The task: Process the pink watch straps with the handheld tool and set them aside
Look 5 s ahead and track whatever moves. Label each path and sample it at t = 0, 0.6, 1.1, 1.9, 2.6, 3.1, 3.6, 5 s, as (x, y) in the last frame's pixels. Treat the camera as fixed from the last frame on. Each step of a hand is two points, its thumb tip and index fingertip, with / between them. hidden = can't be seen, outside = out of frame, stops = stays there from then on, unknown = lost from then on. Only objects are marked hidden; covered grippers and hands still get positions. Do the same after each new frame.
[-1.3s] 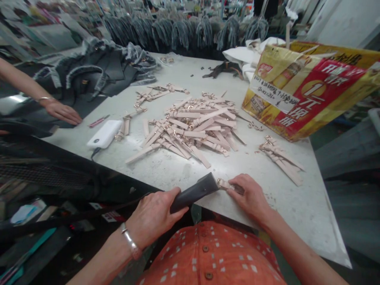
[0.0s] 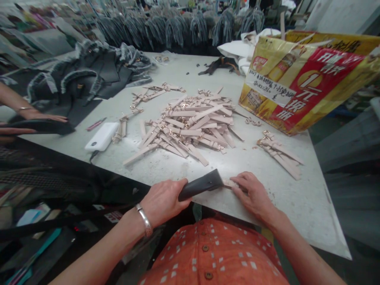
black handheld tool: (199, 186) (211, 182) (192, 190) (194, 190) (196, 190) (197, 190) (196, 189) (198, 194)
pink strap with buckle: (233, 185) (238, 185) (229, 186) (225, 184) (221, 181) (222, 182) (225, 184) (228, 186)
left hand: (189, 198)/(185, 193) (201, 194)/(195, 188) (181, 202)/(177, 196) (184, 200)/(179, 197) (184, 200)/(180, 195) (185, 199)/(182, 194) stops
right hand: (234, 188)/(228, 181) (237, 188)/(232, 184) (234, 191)/(228, 189) (226, 185)/(227, 188) (224, 183)/(224, 186) (220, 177)/(220, 179) (225, 189)/(225, 176) (231, 190)/(227, 187)

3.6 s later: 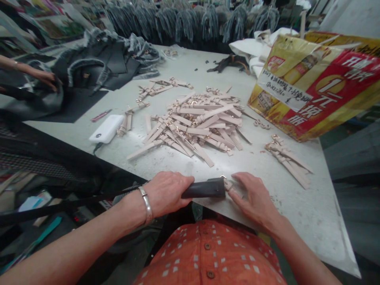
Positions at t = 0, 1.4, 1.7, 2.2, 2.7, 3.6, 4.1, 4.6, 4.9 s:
black handheld tool: (202, 190) (204, 196) (204, 200) (215, 203) (211, 204) (201, 199) (204, 197) (200, 200) (202, 197)
left hand: (189, 197)/(186, 192) (189, 198)/(188, 195) (188, 208)/(186, 202) (203, 209)/(199, 203) (200, 214)/(193, 207) (189, 205)/(184, 202) stops
right hand: (231, 192)/(231, 178) (237, 194)/(232, 190) (235, 195)/(230, 189) (240, 197)/(235, 188) (240, 197)/(239, 191) (240, 196)/(238, 194) (240, 196)/(241, 198) (241, 196)/(240, 199) (239, 197)/(237, 194)

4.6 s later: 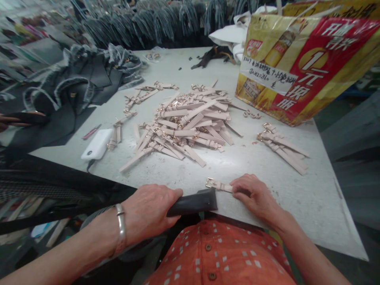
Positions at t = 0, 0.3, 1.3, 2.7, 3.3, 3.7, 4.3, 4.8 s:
black handheld tool: (192, 203) (194, 201) (191, 200) (193, 198) (192, 195) (210, 202) (207, 197) (189, 185)
pink strap with buckle: (226, 188) (227, 188) (220, 188) (223, 192) (225, 192) (234, 192) (232, 189) (226, 190)
left hand: (179, 212)/(177, 206) (180, 210)/(177, 207) (176, 210)/(174, 206) (176, 206)/(175, 203) (176, 211)/(172, 206) (194, 216)/(194, 207) (191, 210)/(190, 203) (178, 199)/(173, 194)
right hand: (236, 193)/(235, 196) (235, 193)/(233, 191) (236, 191)/(219, 189) (237, 193)/(223, 183) (234, 194)/(228, 187) (235, 193)/(226, 183) (236, 193)/(228, 179) (236, 192)/(229, 177)

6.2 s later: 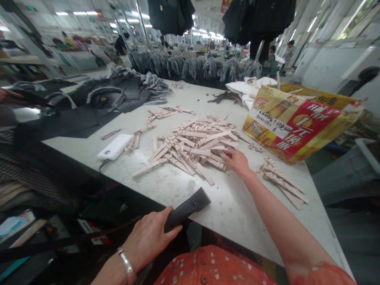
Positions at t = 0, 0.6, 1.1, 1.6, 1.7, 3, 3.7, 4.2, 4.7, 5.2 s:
black handheld tool: (186, 209) (189, 211) (196, 208) (208, 205) (208, 203) (212, 198) (220, 206) (229, 205) (231, 204) (219, 192)
pink strap with buckle: (218, 158) (237, 172) (241, 205) (243, 207) (243, 206) (244, 208) (246, 208) (251, 204) (251, 203) (246, 203)
left hand: (179, 225)/(174, 221) (181, 229)/(176, 225) (187, 224)/(180, 219) (197, 214)/(193, 208) (198, 213)/(193, 207) (200, 205)/(196, 201) (205, 212)/(201, 206) (215, 213)/(214, 206) (216, 210)/(215, 205) (207, 199)/(202, 194)
right hand: (224, 154)/(226, 150) (242, 174)/(243, 180) (244, 210)/(241, 200) (240, 210)/(237, 206) (241, 210)/(237, 206) (244, 212)/(240, 208) (244, 213)/(239, 205) (247, 210)/(242, 200) stops

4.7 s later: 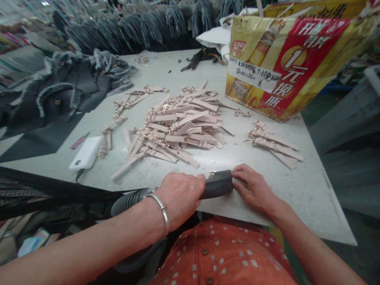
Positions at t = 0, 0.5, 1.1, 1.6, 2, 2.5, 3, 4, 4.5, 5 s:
black handheld tool: (214, 186) (199, 176) (193, 170) (188, 190) (200, 192) (188, 196) (194, 188) (161, 206) (173, 200) (181, 182)
pink strap with buckle: (235, 180) (231, 181) (229, 180) (225, 193) (228, 194) (225, 192) (232, 182) (275, 143) stops
pink strap with buckle: hidden hidden hidden hidden hidden hidden hidden (188, 153) (220, 176) (215, 176)
left hand: (197, 197)/(197, 191) (185, 188)/(180, 184) (185, 184)/(179, 179) (175, 205)/(170, 202) (186, 205)/(182, 200) (177, 210)/(172, 206) (184, 205)/(181, 199) (152, 227)/(151, 220) (162, 219)/(160, 212) (168, 196)/(166, 190)
right hand: (236, 183)/(229, 180) (235, 183)/(229, 179) (233, 184)/(227, 179) (232, 196)/(226, 195) (232, 195)/(228, 197) (232, 196)/(232, 194) (237, 181)/(232, 181) (195, 161)/(189, 155) (234, 184)/(230, 176) (213, 179)/(212, 177)

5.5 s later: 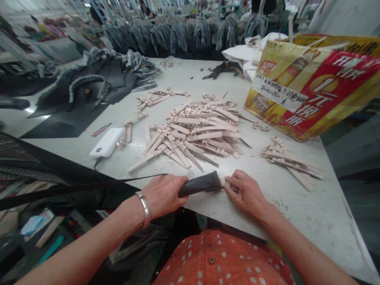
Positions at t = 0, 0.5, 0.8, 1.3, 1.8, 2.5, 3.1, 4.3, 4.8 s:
pink strap with buckle: (227, 184) (228, 184) (227, 184) (228, 183) (229, 185) (225, 184) (228, 186) (237, 191) (235, 197)
left hand: (187, 196)/(184, 191) (187, 197)/(184, 193) (188, 197)/(184, 193) (189, 197)/(184, 194) (188, 197)/(185, 193) (188, 198)/(184, 193) (191, 197)/(187, 194) (191, 197)/(188, 194) (184, 205)/(180, 201)
right hand: (228, 187)/(225, 186) (229, 187)/(223, 185) (228, 187)/(228, 186) (231, 188)/(229, 186) (231, 188)/(227, 185) (228, 181)/(228, 185) (229, 181)/(228, 184) (236, 194)/(236, 191) (241, 200)/(239, 201)

